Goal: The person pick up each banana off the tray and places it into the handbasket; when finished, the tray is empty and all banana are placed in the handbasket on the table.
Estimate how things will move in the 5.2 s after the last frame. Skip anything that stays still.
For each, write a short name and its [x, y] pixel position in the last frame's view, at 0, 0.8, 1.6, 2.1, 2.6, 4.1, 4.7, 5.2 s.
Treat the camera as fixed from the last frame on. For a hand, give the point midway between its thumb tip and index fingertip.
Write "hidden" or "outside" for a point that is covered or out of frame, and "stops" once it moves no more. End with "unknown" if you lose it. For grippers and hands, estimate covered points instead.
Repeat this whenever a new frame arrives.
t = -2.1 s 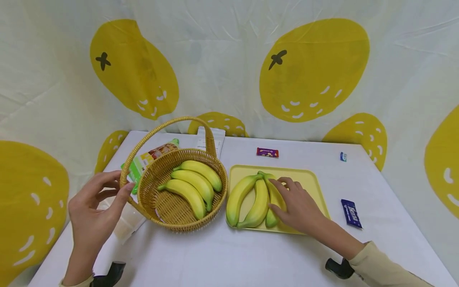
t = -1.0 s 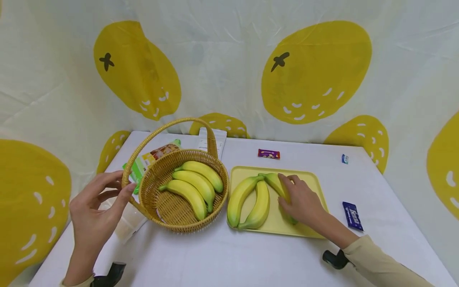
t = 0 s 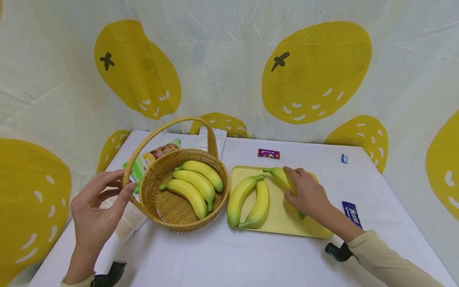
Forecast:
yellow banana: [290, 185] [274, 176] [233, 170] [210, 168] [203, 167] [201, 169] [208, 172] [208, 172]
right hand: [291, 180] [272, 170] [232, 165] [211, 162] [203, 160] [202, 165] [218, 166] [246, 178]

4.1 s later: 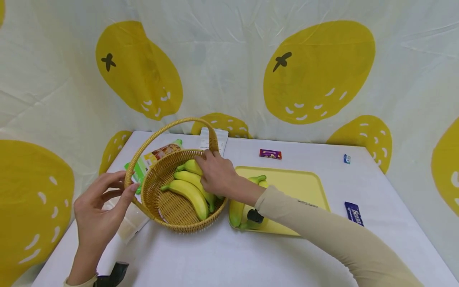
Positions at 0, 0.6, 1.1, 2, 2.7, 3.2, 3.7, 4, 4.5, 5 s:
yellow banana: [256, 223] [256, 223] [256, 223] [267, 207] [278, 200] [283, 195] [282, 186] [278, 178] [264, 171] [247, 169]
right hand: [203, 166] [220, 167] [247, 179] [263, 194] [277, 192] [285, 190] [285, 182] [279, 173] [266, 166] [247, 164]

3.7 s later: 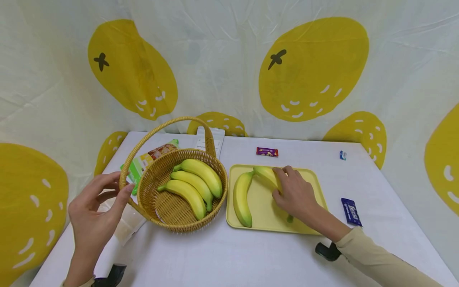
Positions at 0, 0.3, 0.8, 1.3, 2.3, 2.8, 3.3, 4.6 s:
yellow banana: [278, 183] [273, 176] [260, 169] [243, 168] [207, 180] [196, 177] [192, 179] [193, 184]
right hand: [281, 179] [275, 171] [263, 164] [243, 163] [210, 168] [199, 172] [193, 176] [212, 166]

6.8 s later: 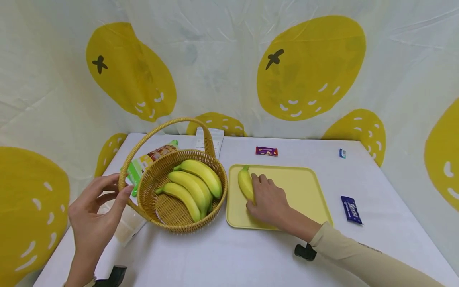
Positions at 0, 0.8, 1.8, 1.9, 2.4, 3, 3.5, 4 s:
yellow banana: [250, 191] [252, 189] [248, 176] [246, 176] [228, 175] [196, 176] [171, 191] [167, 197]
right hand: [256, 188] [258, 186] [253, 174] [250, 174] [234, 174] [203, 175] [179, 191] [174, 197]

